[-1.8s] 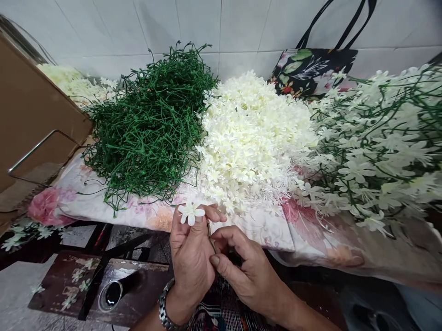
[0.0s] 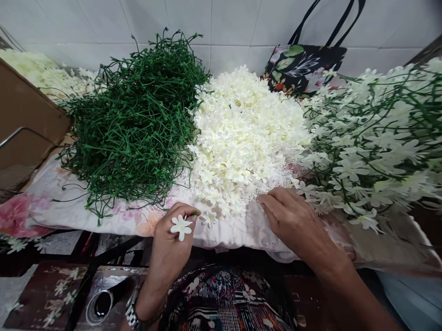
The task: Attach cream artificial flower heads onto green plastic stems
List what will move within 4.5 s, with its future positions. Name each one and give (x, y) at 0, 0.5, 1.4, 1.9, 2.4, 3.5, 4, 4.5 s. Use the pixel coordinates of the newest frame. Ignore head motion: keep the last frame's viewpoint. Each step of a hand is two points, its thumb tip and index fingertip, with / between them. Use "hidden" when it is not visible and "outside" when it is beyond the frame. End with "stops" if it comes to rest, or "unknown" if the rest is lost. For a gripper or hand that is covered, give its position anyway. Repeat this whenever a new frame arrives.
green stem with cream flower: (183, 225) (199, 222) (203, 231) (200, 233) (203, 246) (211, 253) (217, 247) (218, 242)
cream flower head: hidden hidden (230, 226) (229, 231) (229, 234) (233, 237) (230, 232) (225, 230)
left hand: (194, 219)/(201, 220) (196, 225)/(204, 226) (223, 228)/(226, 232) (230, 229)/(227, 231) (224, 234)/(224, 231) (222, 240)/(231, 256) (217, 242)/(214, 257) (216, 243)/(214, 252)
right hand: (270, 203)/(263, 210) (276, 204)/(273, 213) (237, 224)/(233, 226) (234, 230)/(231, 234) (227, 241)/(226, 227) (243, 239)/(237, 243) (239, 235)/(230, 238) (235, 232)/(225, 236)

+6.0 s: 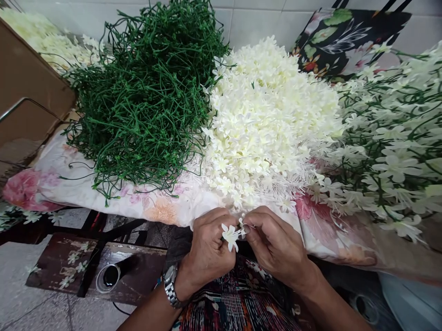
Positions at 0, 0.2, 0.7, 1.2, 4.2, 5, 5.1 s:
green stem with cream flower: (231, 235) (231, 232) (218, 230) (221, 249) hidden hidden hidden
left hand: (227, 234)/(229, 246) (226, 234)/(229, 245) (226, 226)/(231, 241) (223, 232)/(237, 236) (240, 206)/(256, 201) (272, 219)/(298, 201) (271, 216)/(284, 207)
right hand: (249, 225)/(244, 229) (248, 223)/(242, 227) (250, 226)/(248, 225) (248, 234)/(244, 233) (373, 221)/(358, 209) (306, 199)/(302, 207) (305, 200)/(300, 209)

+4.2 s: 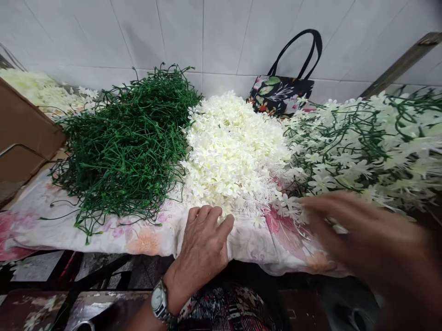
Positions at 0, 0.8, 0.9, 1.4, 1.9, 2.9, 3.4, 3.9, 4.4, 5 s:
cream flower head: hidden hidden hidden hidden hidden hidden (240, 250) (235, 250) (232, 245) (219, 245)
left hand: (218, 228)/(231, 222) (245, 237)/(262, 218) (245, 234)/(256, 224) (244, 232)/(252, 227) (229, 230)/(234, 240) (253, 236)/(258, 247) (244, 250)/(240, 244) (234, 248)/(239, 244) (229, 242)/(233, 248) (212, 245)/(223, 250)
right hand: (308, 229)/(300, 220) (269, 216)/(268, 223) (269, 216)/(267, 225) (261, 218)/(261, 229) (260, 217)/(255, 222) (284, 235)/(282, 243) (254, 250)/(248, 256) (248, 250)/(245, 261) (240, 253)/(238, 244) (225, 249)/(221, 250)

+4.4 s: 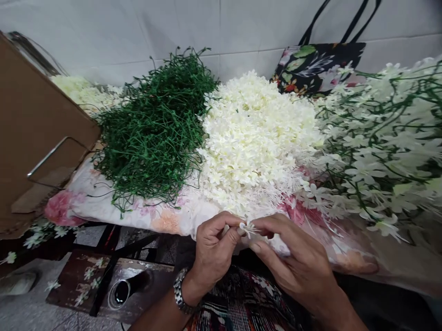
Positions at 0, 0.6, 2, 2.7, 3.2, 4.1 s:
cream flower head: (247, 229) (233, 228) (248, 222) (251, 222) (231, 237) (231, 232)
green plastic stem: hidden hidden (194, 225) (186, 213) (223, 236) (228, 236)
left hand: (244, 227)/(248, 233) (226, 228)/(238, 234) (183, 222)/(190, 215) (180, 212)/(189, 215) (218, 235)/(224, 243) (222, 232)/(231, 241)
right hand: (255, 237)/(253, 228) (239, 233)/(235, 233) (252, 222)/(249, 225) (256, 221)/(255, 225) (239, 235)/(238, 244) (237, 231)/(235, 237)

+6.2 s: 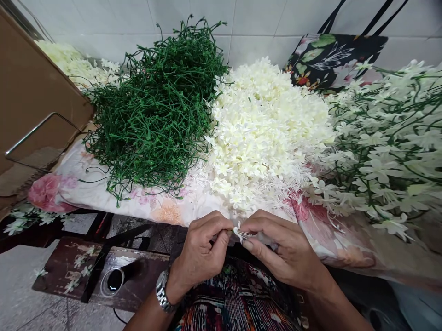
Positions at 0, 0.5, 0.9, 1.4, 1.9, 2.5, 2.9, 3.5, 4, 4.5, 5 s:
cream flower head: (238, 232) (237, 228) (233, 223) (233, 225) (236, 227) (232, 220) (228, 219) (230, 223) (227, 221) (223, 215) (220, 228)
green plastic stem: (231, 231) (232, 229) (230, 228) (228, 226) hidden hidden hidden hidden hidden (215, 215) (229, 230)
left hand: (226, 228)/(236, 240) (224, 227)/(236, 238) (222, 223)/(233, 234) (223, 224)/(233, 232) (225, 225)/(232, 240) (221, 219)/(229, 233) (220, 218)/(229, 231) (223, 223)/(229, 236) (222, 221)/(229, 235) (218, 217)/(220, 223) (236, 235)/(239, 237)
right hand: (247, 237)/(241, 234) (245, 228)/(240, 236) (239, 223)/(235, 229) (240, 225)/(236, 230) (246, 229)/(239, 234) (239, 220)/(234, 226) (235, 219)/(230, 225) (240, 227)/(234, 232) (236, 220)/(229, 226) (248, 245)/(240, 250) (247, 243)/(234, 235)

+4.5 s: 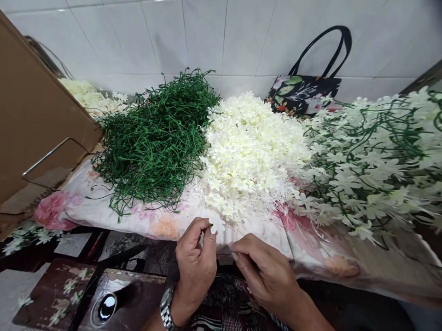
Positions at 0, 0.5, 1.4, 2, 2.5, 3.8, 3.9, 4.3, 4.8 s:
cream flower head: (216, 227) (214, 239) (208, 231) (204, 225) (197, 218) (197, 238) (198, 239) (203, 252) (199, 242)
green plastic stem: (209, 227) (221, 240) (234, 236) (214, 219) (208, 218) (208, 232) (208, 233) (210, 242) (209, 235)
left hand: (212, 229)/(213, 234) (229, 246)/(231, 247) (222, 234)/(238, 233) (228, 219)/(229, 221) (226, 218)/(215, 219) (223, 235)/(225, 234) (222, 234)/(226, 235) (224, 237)/(229, 238) (224, 235)/(224, 238)
right hand: (239, 253)/(231, 259) (237, 252)/(225, 245) (274, 217)/(268, 222) (277, 219)/(269, 222) (258, 235)/(251, 243) (238, 238)/(231, 242) (238, 238)/(231, 243) (238, 239)/(232, 246) (232, 242)/(230, 225)

